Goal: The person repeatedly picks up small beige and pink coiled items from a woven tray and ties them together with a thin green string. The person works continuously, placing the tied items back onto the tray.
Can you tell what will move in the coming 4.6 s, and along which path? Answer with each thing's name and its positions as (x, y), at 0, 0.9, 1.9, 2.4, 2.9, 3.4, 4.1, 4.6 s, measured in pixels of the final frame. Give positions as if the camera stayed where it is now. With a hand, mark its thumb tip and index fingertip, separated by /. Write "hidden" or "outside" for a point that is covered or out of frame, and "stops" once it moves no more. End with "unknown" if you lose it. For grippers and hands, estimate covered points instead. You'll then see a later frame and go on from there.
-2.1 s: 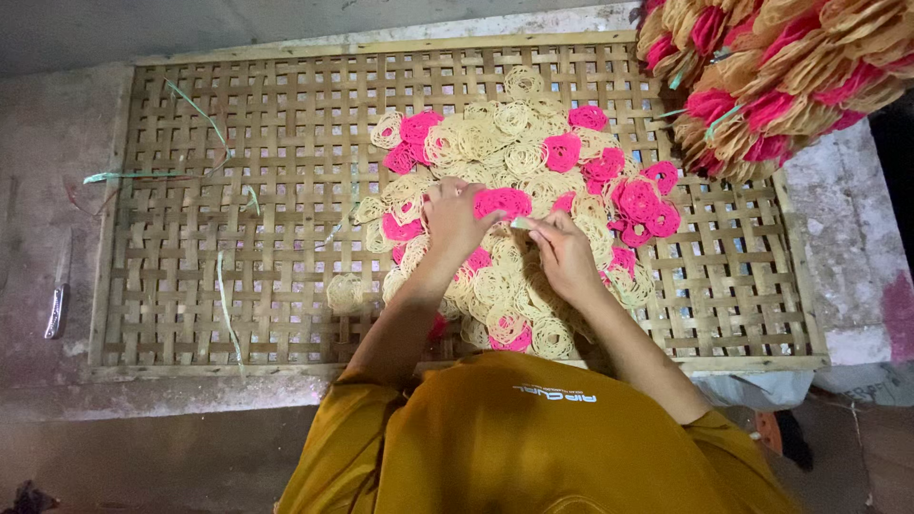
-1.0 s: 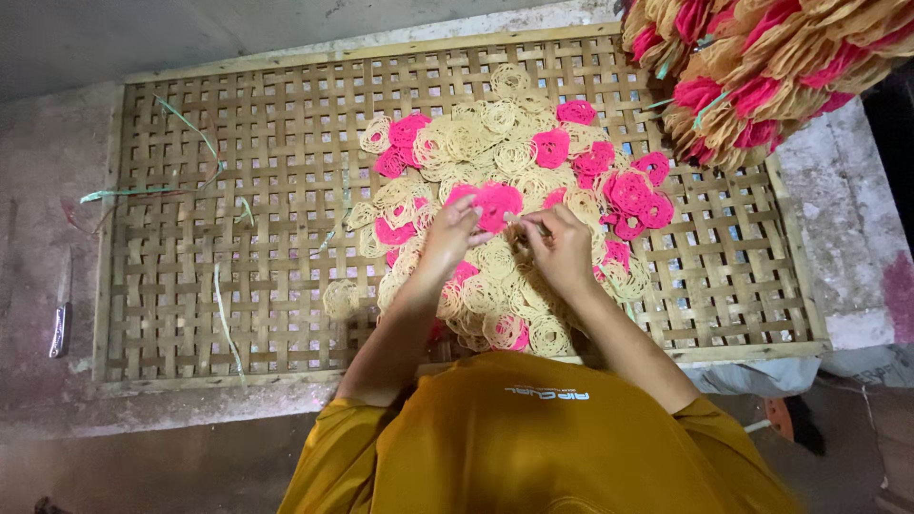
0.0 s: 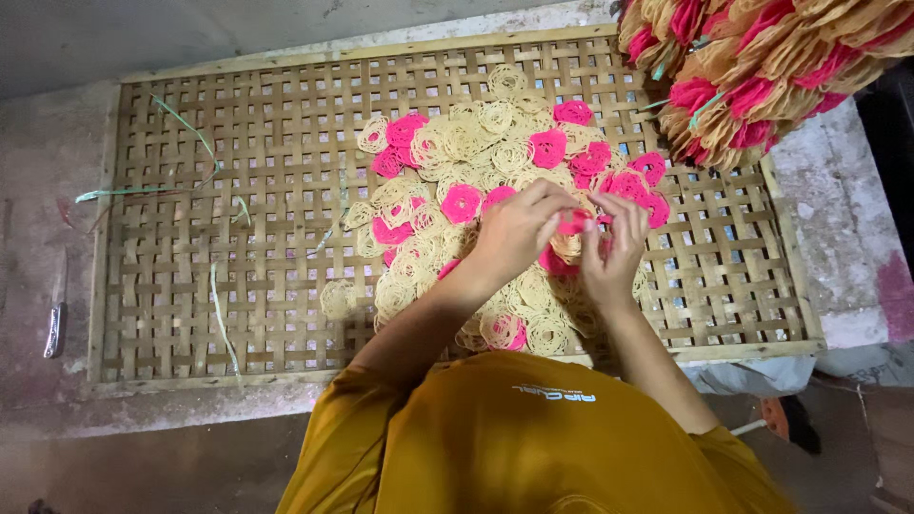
green string with threaded coils: (568, 237) (528, 232) (527, 234) (557, 239) (566, 234) (539, 236) (535, 233) (568, 235)
pink coil: (460, 203) (464, 208) (503, 211) (546, 223) (561, 224) hidden hidden hidden
beige coil: hidden hidden hidden hidden hidden (490, 211) (521, 218) (566, 235)
left hand: (559, 218)/(571, 207) (466, 216)/(450, 195) (496, 235)/(502, 199) (547, 210)/(555, 203) (534, 195)/(547, 178) (483, 208)/(483, 195) (509, 215)/(530, 203) (575, 201)/(590, 184)
right hand: (589, 215)/(591, 198) (523, 227)/(525, 225) (514, 222)/(518, 220) (557, 223)/(558, 216) (575, 212)/(567, 210) (533, 228)/(534, 225) (531, 225)/(536, 224) (572, 210)/(570, 204)

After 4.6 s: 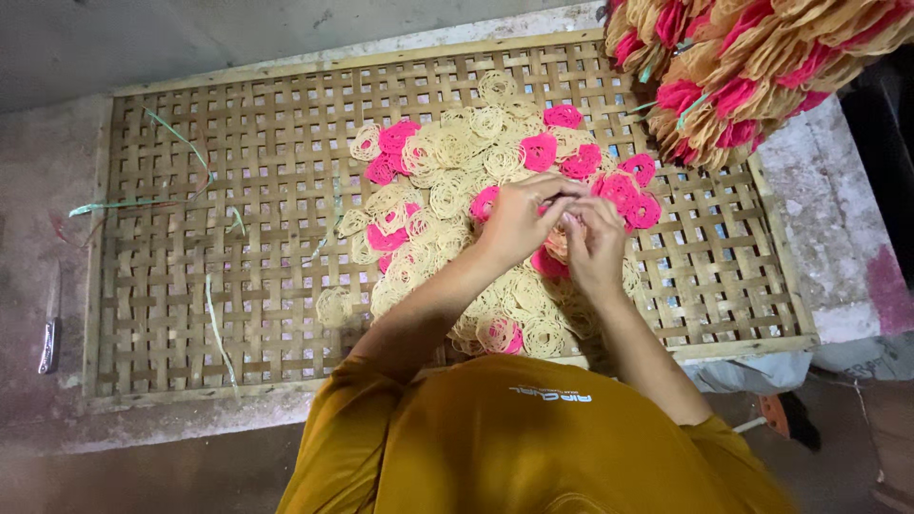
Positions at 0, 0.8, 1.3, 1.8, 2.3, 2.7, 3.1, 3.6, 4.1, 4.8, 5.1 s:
green string with threaded coils: (561, 237) (526, 230) (530, 232) (531, 231) (542, 231) (545, 233) (540, 231) (532, 235) (522, 235) stops
beige coil: hidden (486, 203) (516, 209) (510, 211) (540, 227) (544, 232) (538, 230) hidden hidden hidden hidden
left hand: (567, 203)/(582, 186) (479, 212)/(476, 189) (508, 223)/(511, 200) (503, 217)/(505, 193) (525, 208)/(536, 193) (556, 195)/(561, 182) (491, 236)/(486, 219) (491, 230)/(485, 231) (480, 217)/(481, 197) (488, 223)/(491, 205) (495, 225)/(495, 206)
right hand: (565, 212)/(563, 206) (520, 223)/(523, 223) (518, 226)/(525, 222) (522, 225)/(528, 222) (556, 211)/(555, 205) (556, 214)/(546, 209) (548, 215)/(545, 214) (530, 225)/(529, 224) (511, 225)/(514, 218) (505, 224)/(507, 217) (513, 218)/(515, 218)

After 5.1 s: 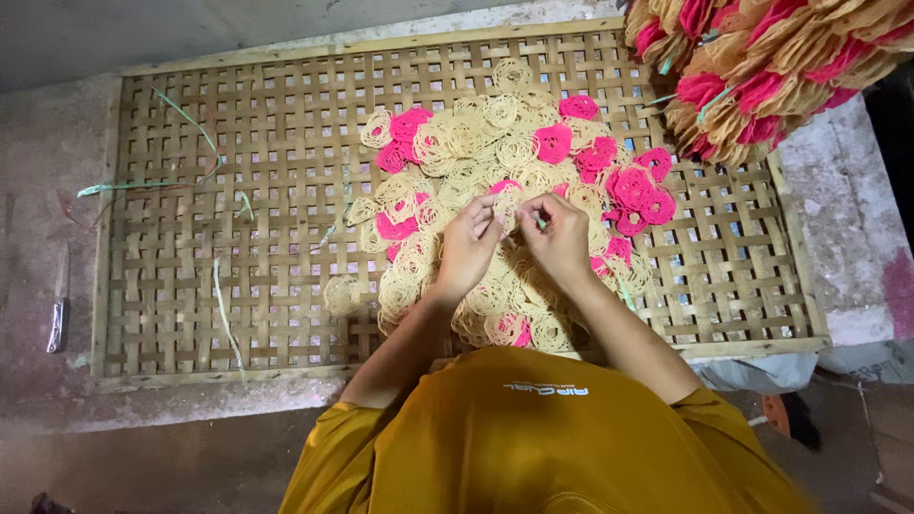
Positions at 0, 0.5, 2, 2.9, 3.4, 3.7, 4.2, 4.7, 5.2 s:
beige coil: (506, 208) (511, 209) (516, 212) (518, 211) (520, 218) (523, 224) (542, 221) (538, 225) hidden
left hand: (504, 217)/(505, 197) (512, 225)/(509, 198) (517, 224)/(509, 203) (518, 222)/(513, 202) (506, 217)/(518, 208) (517, 219)/(527, 210) (537, 197)/(544, 189) (489, 246)/(485, 229) (478, 222)/(492, 206)
right hand: (523, 210)/(525, 211) (523, 210)/(527, 208) (529, 215)/(530, 209) (533, 210)/(533, 204) (530, 211)/(543, 211) (530, 221)/(530, 202) (559, 215)/(559, 190) (544, 224)/(540, 214) (508, 238)/(509, 234)

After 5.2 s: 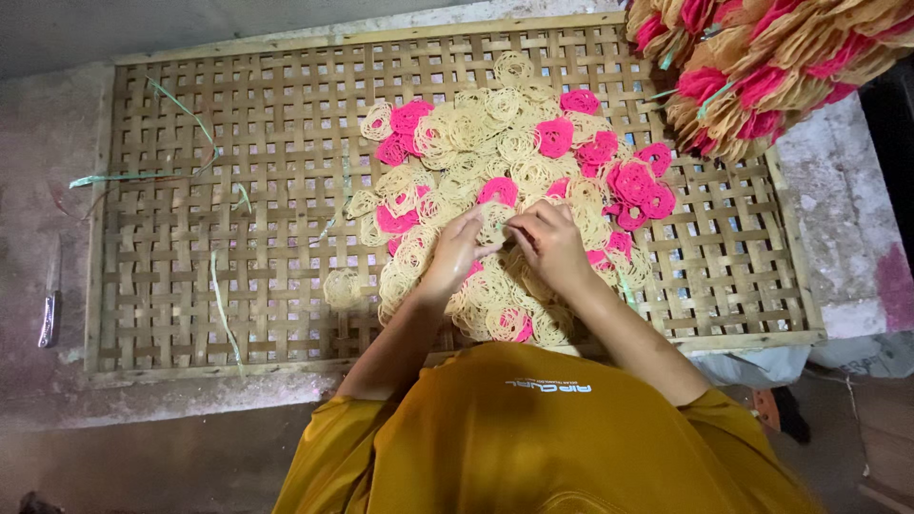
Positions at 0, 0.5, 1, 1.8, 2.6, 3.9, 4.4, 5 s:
beige coil: (493, 224) (499, 227) (531, 220) hidden hidden hidden hidden hidden
beige coil: hidden hidden hidden (476, 223) (494, 210) (528, 215) (529, 222) hidden
left hand: (477, 216)/(491, 201) (486, 219)/(505, 204) (506, 201)/(516, 193) (477, 229)/(479, 220) (488, 210)/(496, 189) (503, 208)/(510, 194) (516, 220)/(522, 187) (486, 198)/(487, 186)
right hand: (507, 232)/(508, 229) (513, 242)/(509, 228) (543, 213)/(538, 203) (530, 219)/(528, 217) (508, 221)/(515, 221) (560, 217)/(539, 213) (542, 225)/(531, 216) (536, 222)/(525, 216)

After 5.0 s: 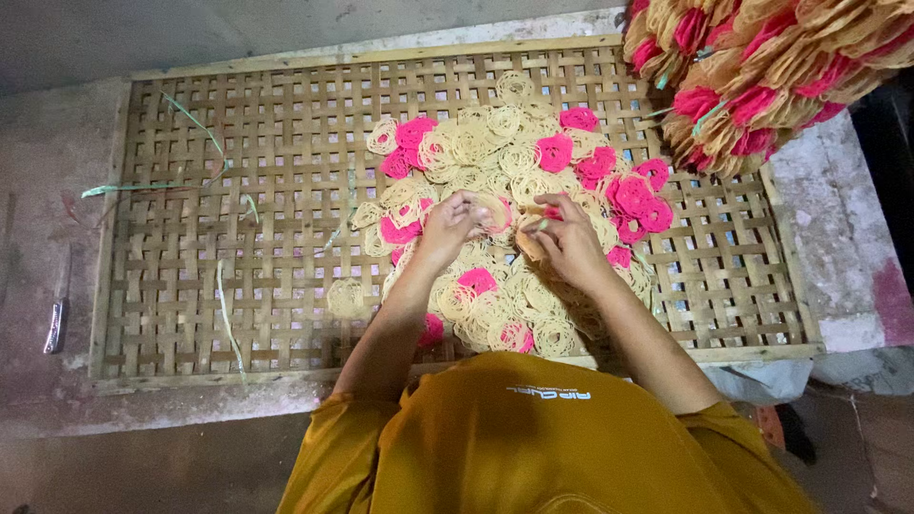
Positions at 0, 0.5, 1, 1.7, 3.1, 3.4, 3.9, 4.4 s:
beige coil: hidden hidden hidden hidden (451, 212) (488, 224) (510, 224) (533, 237)
left hand: (488, 211)/(488, 200) (485, 208)/(499, 194) (500, 223)/(510, 204) (490, 227)/(506, 209) (444, 203)/(448, 196) (478, 213)/(482, 201) (500, 225)/(513, 212) (516, 214)/(515, 209)
right hand: (537, 235)/(526, 230) (512, 227)/(512, 240) (508, 228)/(512, 245) (507, 225)/(509, 231) (516, 229)/(515, 229) (512, 226)/(517, 227) (517, 226)/(524, 227) (569, 213)/(563, 185)

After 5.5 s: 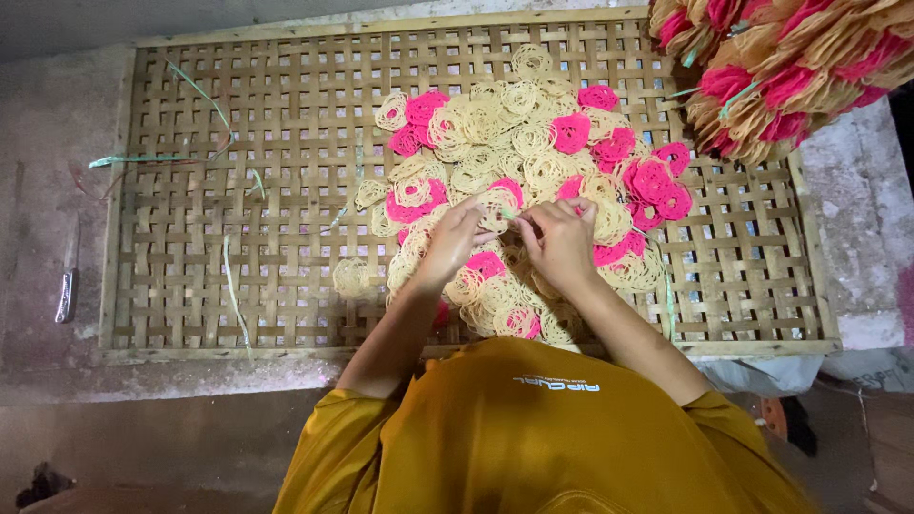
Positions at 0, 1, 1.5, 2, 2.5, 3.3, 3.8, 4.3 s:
green string with threaded coils: (530, 228) (548, 223) (550, 228) (531, 226) (528, 218) stops
beige coil: (496, 211) (546, 222) (549, 228) hidden hidden hidden hidden hidden
pink coil: (424, 110) (424, 110) (437, 118) (471, 194) (497, 199) (511, 201) (519, 204) (511, 209)
left hand: (478, 207)/(488, 190) (483, 151)/(496, 125) (436, 127)/(436, 100) (464, 197)/(467, 174) (487, 208)/(486, 185) (508, 216)/(505, 196) (509, 218)/(509, 195) (497, 216)/(496, 204)
right hand: (516, 222)/(522, 222) (558, 208)/(547, 210) (565, 212)/(558, 211) (521, 220)/(524, 219) (517, 209)/(521, 209) (520, 210)/(528, 207) (525, 209)/(530, 208) (528, 208)/(530, 206)

